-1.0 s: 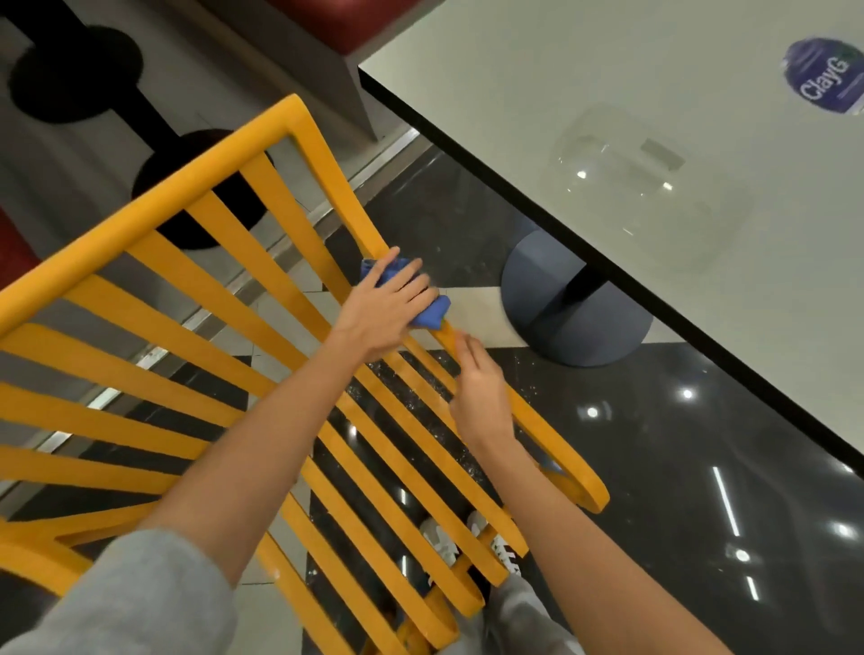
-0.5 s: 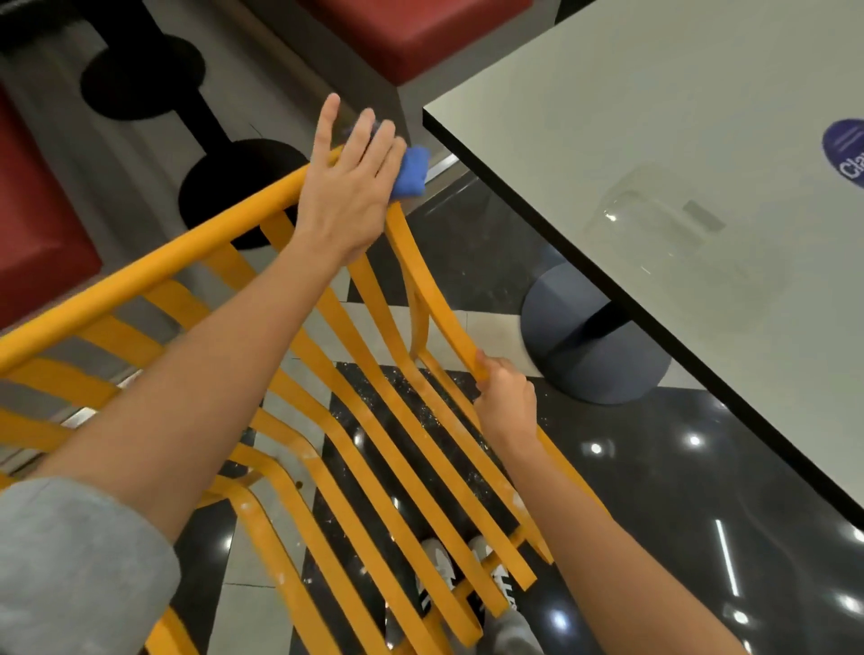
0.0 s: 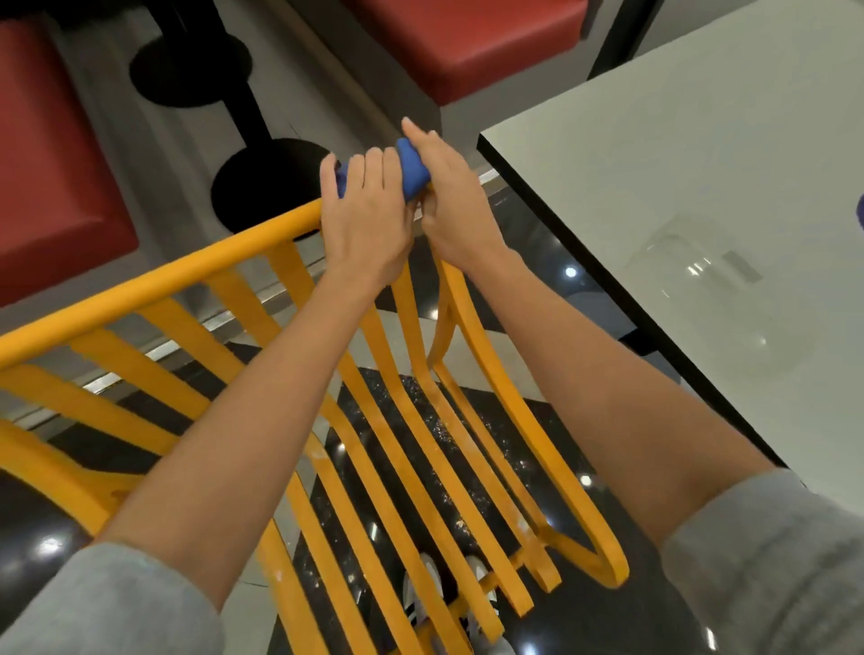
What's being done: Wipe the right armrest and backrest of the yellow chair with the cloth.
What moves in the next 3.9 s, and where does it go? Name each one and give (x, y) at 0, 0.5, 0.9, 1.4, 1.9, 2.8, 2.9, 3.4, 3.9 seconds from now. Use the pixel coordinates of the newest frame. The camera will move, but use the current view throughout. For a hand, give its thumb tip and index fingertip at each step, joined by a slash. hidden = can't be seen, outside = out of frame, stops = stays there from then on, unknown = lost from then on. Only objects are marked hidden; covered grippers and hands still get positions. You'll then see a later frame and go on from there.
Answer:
blue cloth: (391, 169) (281, 219) (256, 226) (170, 268) (41, 330) outside outside outside outside
left hand: (404, 188)/(383, 162) (300, 230)/(276, 213) (280, 236)/(261, 218) (188, 281)/(175, 255) (65, 344)/(40, 314) outside outside outside outside
right hand: (421, 191)/(414, 135) (413, 199)/(398, 158) (354, 214)/(339, 178) (247, 268)/(225, 220) (173, 315)/(118, 271) (185, 316)/(120, 269) (184, 316)/(120, 269) (7, 325)/outside (23, 376)/outside

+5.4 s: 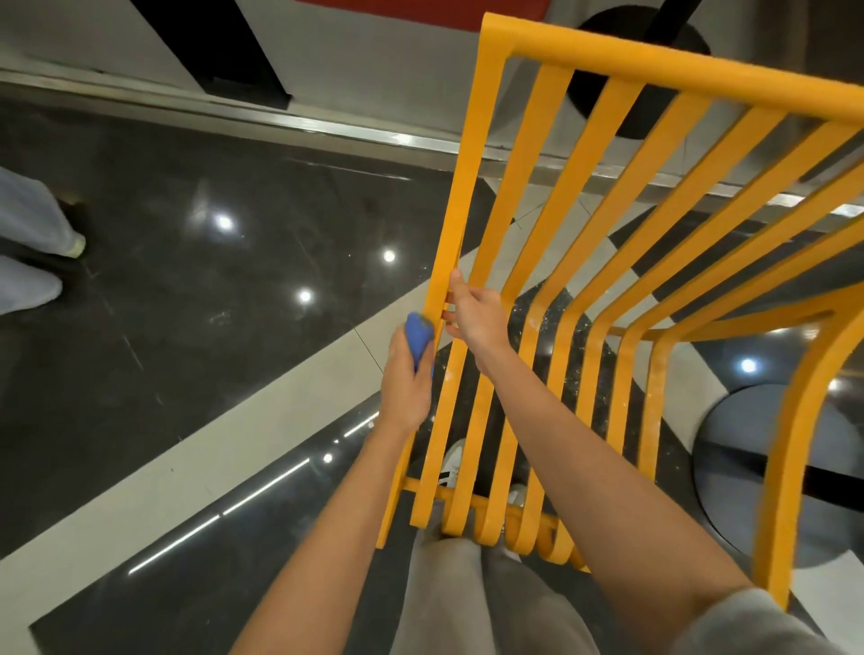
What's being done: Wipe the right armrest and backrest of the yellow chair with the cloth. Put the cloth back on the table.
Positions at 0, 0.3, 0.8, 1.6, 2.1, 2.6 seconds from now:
blue cloth: (419, 336) (414, 378) (371, 480) (786, 467) outside outside
left hand: (431, 342)/(429, 326) (426, 388)/(413, 359) (375, 468)/(365, 438) (830, 436)/(795, 422) outside outside
right hand: (455, 268)/(440, 304) (461, 288)/(445, 288) (440, 412)/(429, 410) (862, 454)/(855, 448) outside outside

